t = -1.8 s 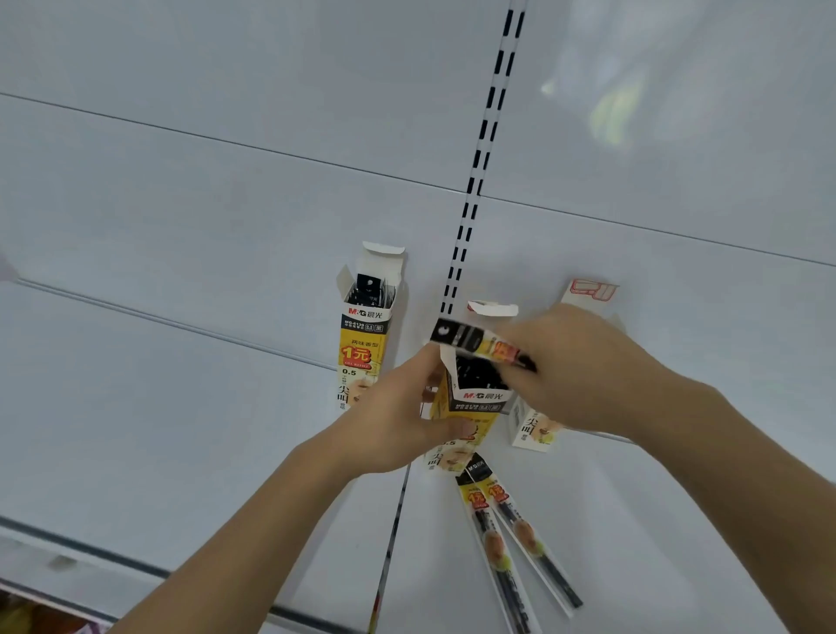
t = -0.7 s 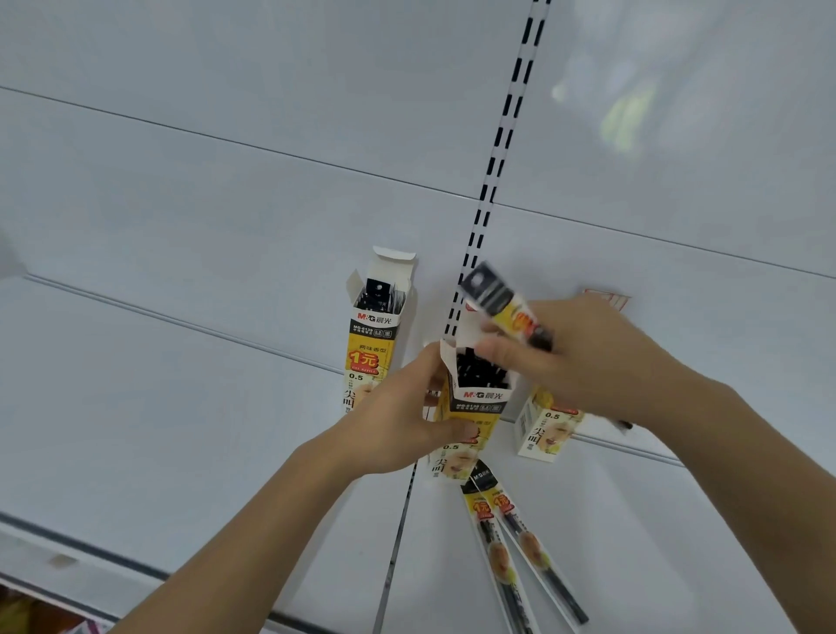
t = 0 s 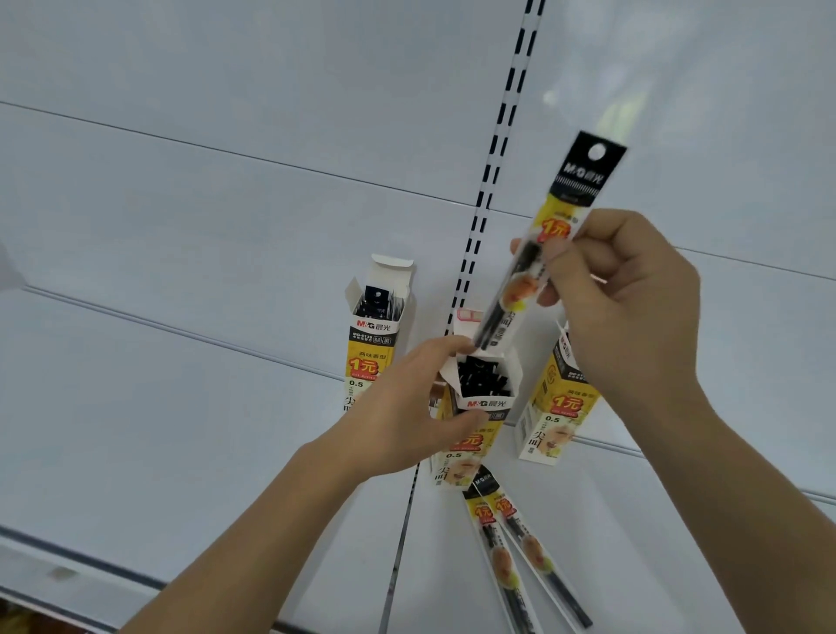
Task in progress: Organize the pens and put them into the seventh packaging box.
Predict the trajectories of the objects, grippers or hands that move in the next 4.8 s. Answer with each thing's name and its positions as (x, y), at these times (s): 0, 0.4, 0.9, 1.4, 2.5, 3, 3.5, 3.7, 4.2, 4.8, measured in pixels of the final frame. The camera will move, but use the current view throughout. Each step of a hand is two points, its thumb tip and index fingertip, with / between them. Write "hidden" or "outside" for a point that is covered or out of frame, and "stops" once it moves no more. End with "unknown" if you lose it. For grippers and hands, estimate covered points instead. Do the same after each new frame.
yellow pen refill box: (472, 422) (472, 423) (476, 421) (471, 417) (466, 417) (468, 411) (462, 399) (466, 400) (474, 413) (470, 416)
packaged black pen refill: (545, 246) (523, 294) (502, 335) hidden hidden hidden hidden hidden hidden hidden
packaged black pen refill: (533, 548) (533, 548) (533, 548) (533, 548) (533, 548) (533, 548) (533, 548) (533, 548) (533, 548) (530, 583)
left hand: (484, 413)/(473, 342) (482, 415)/(471, 359) (486, 413)/(477, 339) (483, 403)/(473, 332) (484, 400)/(470, 331) (476, 393)/(472, 325) (481, 379)/(469, 323) (475, 377)/(472, 331) (482, 391)/(479, 342) (476, 393)/(472, 343)
right hand: (554, 242)/(551, 241) (530, 291)/(535, 289) (504, 317)/(488, 288) (510, 359)/(489, 350) (485, 390)/(476, 362) (480, 386)/(470, 352) (480, 377)/(476, 333) (534, 356)/(529, 329) (499, 504)/(507, 483) (470, 523)/(488, 509)

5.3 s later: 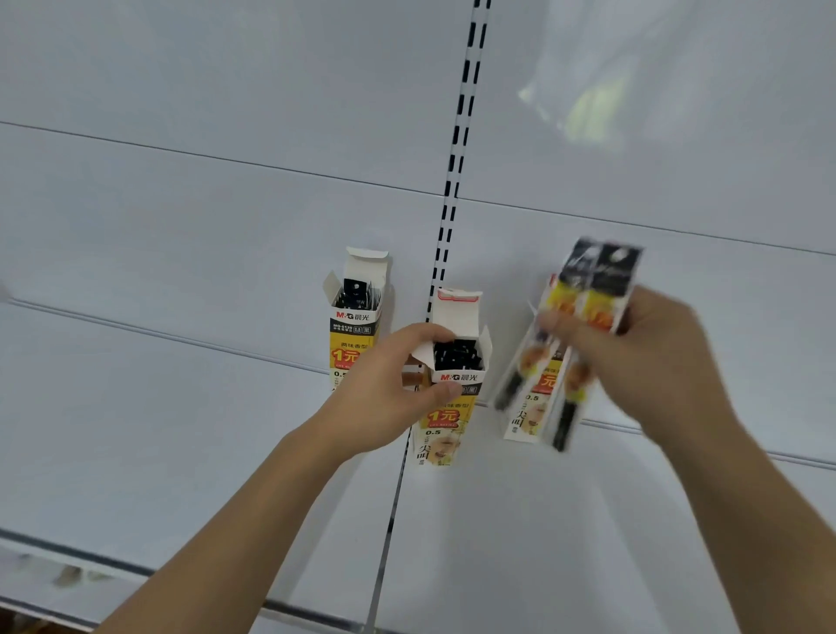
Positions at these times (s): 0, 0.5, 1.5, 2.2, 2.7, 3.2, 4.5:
packaged black pen refill: (542, 333) (485, 280) (461, 316) (444, 331) hidden hidden hidden
packaged black pen refill: (590, 342) (535, 296) (514, 302) (481, 326) (482, 338) (534, 310) (459, 319)
left hand: (458, 385)/(452, 335) (455, 386)/(449, 355) (460, 388)/(453, 357) (457, 389)/(437, 326) (456, 387)/(440, 323) (457, 389)/(450, 341) (458, 388)/(444, 342)
right hand: (546, 320)/(558, 329) (488, 276)/(498, 276) (468, 304)/(478, 303) (457, 330)/(448, 331) (446, 339)/(454, 353) (491, 260)/(489, 301) (456, 314)/(446, 304)

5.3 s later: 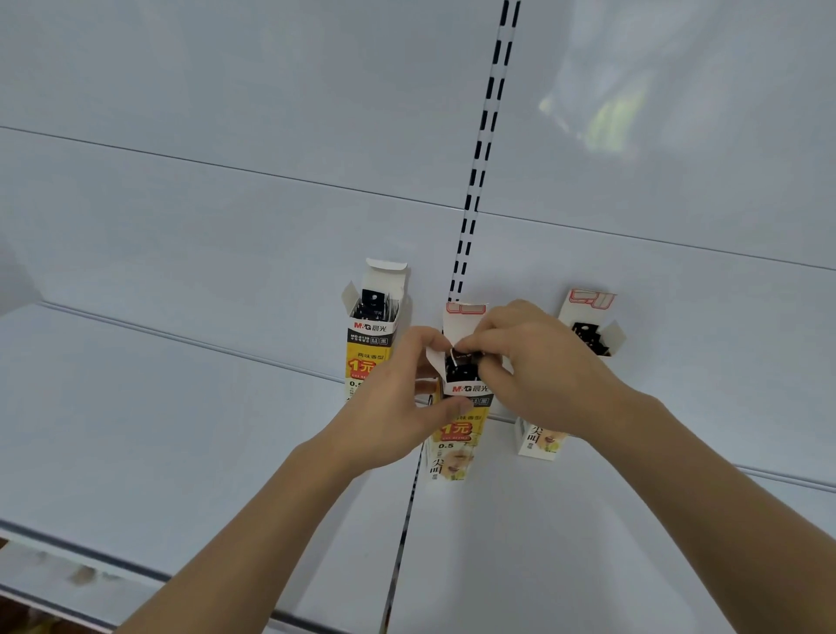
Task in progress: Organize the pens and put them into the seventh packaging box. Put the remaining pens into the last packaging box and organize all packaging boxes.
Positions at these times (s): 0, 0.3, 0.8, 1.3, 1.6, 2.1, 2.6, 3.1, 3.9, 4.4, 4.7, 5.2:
yellow pen refill box: (460, 416) (465, 418) (460, 415) (460, 416) (460, 416) (462, 418) (462, 416) (468, 404) (461, 394) stops
left hand: (468, 402)/(448, 354) (474, 405)/(453, 346) (470, 404)/(449, 337) (469, 403)/(456, 335) (474, 404)/(459, 333) (475, 409)/(461, 333) (476, 403)/(467, 334) (476, 381)/(462, 308) (482, 366)/(481, 311) (618, 445)/(593, 380) (778, 539)/(731, 449) outside
right hand: (481, 355)/(454, 349) (475, 353)/(470, 353) (471, 362)/(462, 381) (468, 371)/(454, 383) (461, 380)/(462, 398) (466, 380)/(474, 414) (468, 386)/(457, 360) (484, 371)/(496, 320) (522, 385)/(534, 347) (635, 498)/(659, 433) (824, 612)/(818, 522) outside

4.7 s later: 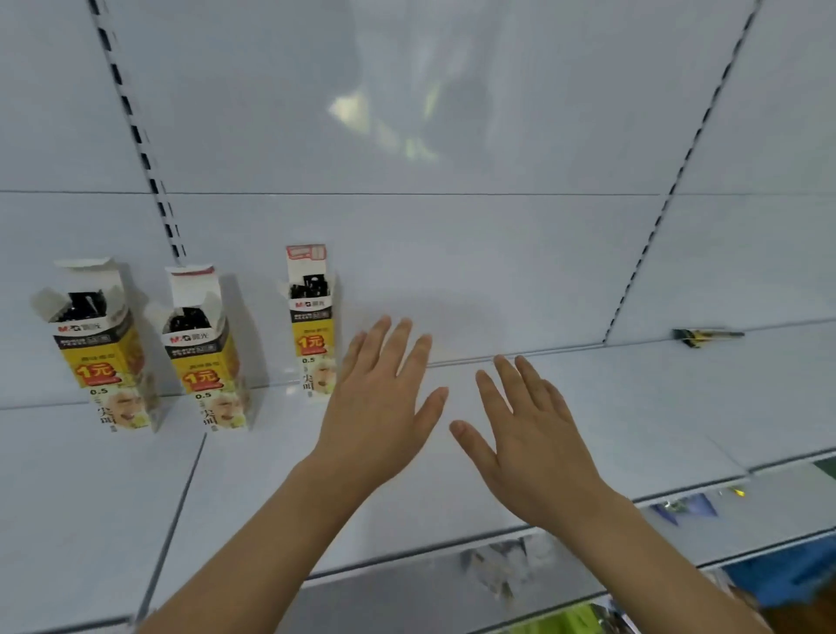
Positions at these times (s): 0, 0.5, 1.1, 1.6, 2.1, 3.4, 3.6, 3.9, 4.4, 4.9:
packaged black pen refill: (699, 341) (699, 341) (699, 341) (699, 341) (700, 358) (591, 352) (546, 393) (486, 424) (385, 328) (358, 217)
packaged black pen refill: (708, 333) (708, 333) (708, 333) (708, 333) (703, 349) (618, 358) (565, 382) (494, 397) (403, 310) (389, 209)
left hand: (440, 388)/(420, 339) (668, 419)/(632, 365) (729, 374)/(705, 336) (720, 358)/(678, 330) (723, 369)/(671, 345) (602, 351)/(611, 374) (538, 365)/(545, 372) (444, 367)/(450, 398) (321, 313)/(267, 289) (296, 288)/(290, 290)
right hand: (459, 423)/(479, 370) (685, 452)/(691, 416) (758, 395)/(771, 371) (715, 354)/(711, 331) (706, 362)/(703, 361) (639, 379)/(594, 348) (573, 393)/(541, 362) (473, 397)/(478, 409) (384, 306)/(384, 310) (379, 197)/(379, 207)

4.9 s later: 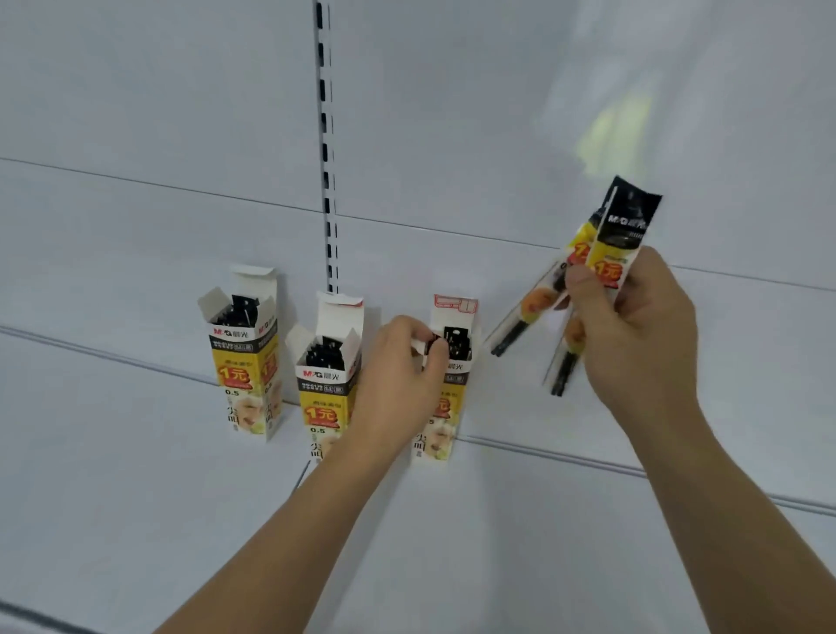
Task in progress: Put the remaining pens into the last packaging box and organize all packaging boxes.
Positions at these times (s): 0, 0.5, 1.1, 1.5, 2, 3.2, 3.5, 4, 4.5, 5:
yellow pen refill box: (447, 390) (455, 407) (448, 407) (460, 413) (462, 415) (461, 414) (463, 415) (464, 415) (467, 418) (459, 413)
packaged black pen refill: (549, 288) (504, 274) (470, 304) (479, 341) (482, 346) hidden hidden hidden hidden hidden
packaged black pen refill: (598, 288) (545, 277) (504, 279) (501, 320) (507, 320) (488, 339) (506, 366) (530, 256) (495, 321) (473, 352)
left hand: (439, 338)/(431, 336) (448, 372)/(461, 357) (462, 387)/(456, 362) (473, 392)/(465, 360) (476, 394)/(466, 361) (477, 392)/(465, 347) (481, 392)/(470, 352) (480, 394)/(470, 364) (481, 397)/(475, 369) (473, 388)/(469, 359)
right hand: (583, 265)/(580, 279) (527, 264)/(525, 270) (489, 296)/(480, 298) (492, 334)/(503, 358) (492, 329)/(488, 321) (474, 333)/(480, 355) (476, 330)/(488, 368) (544, 240)/(536, 224) (506, 310)/(498, 296) (487, 355)/(478, 350)

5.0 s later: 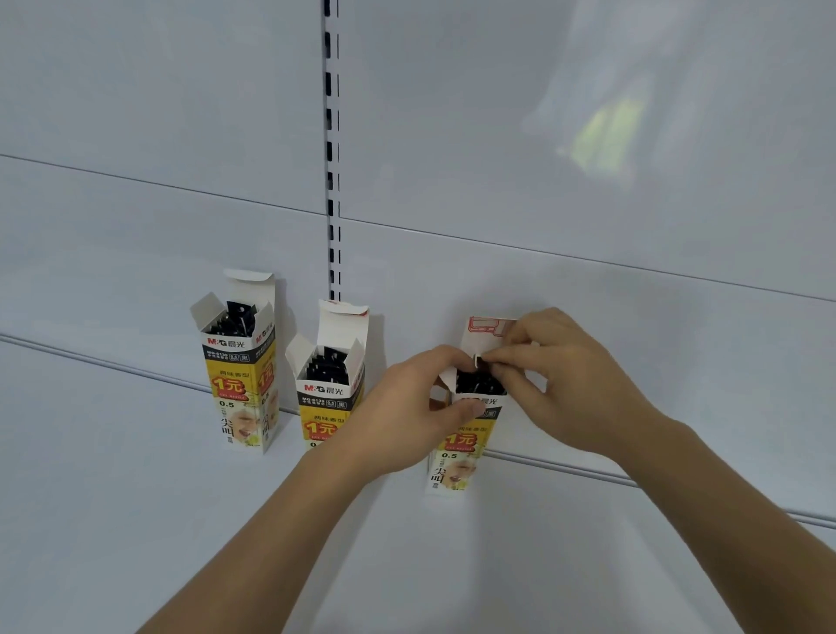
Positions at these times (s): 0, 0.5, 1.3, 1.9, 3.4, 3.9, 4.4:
left hand: (484, 402)/(479, 371) (482, 404)/(473, 370) (481, 405)/(465, 347) (479, 404)/(452, 330) (466, 372)/(458, 356) (459, 385)/(472, 363) (460, 392)/(463, 373)
right hand: (498, 367)/(488, 361) (506, 356)/(483, 350) (486, 406)/(460, 362) (502, 396)/(475, 345) (499, 386)/(485, 361) (501, 394)/(483, 368) (488, 403)/(479, 366)

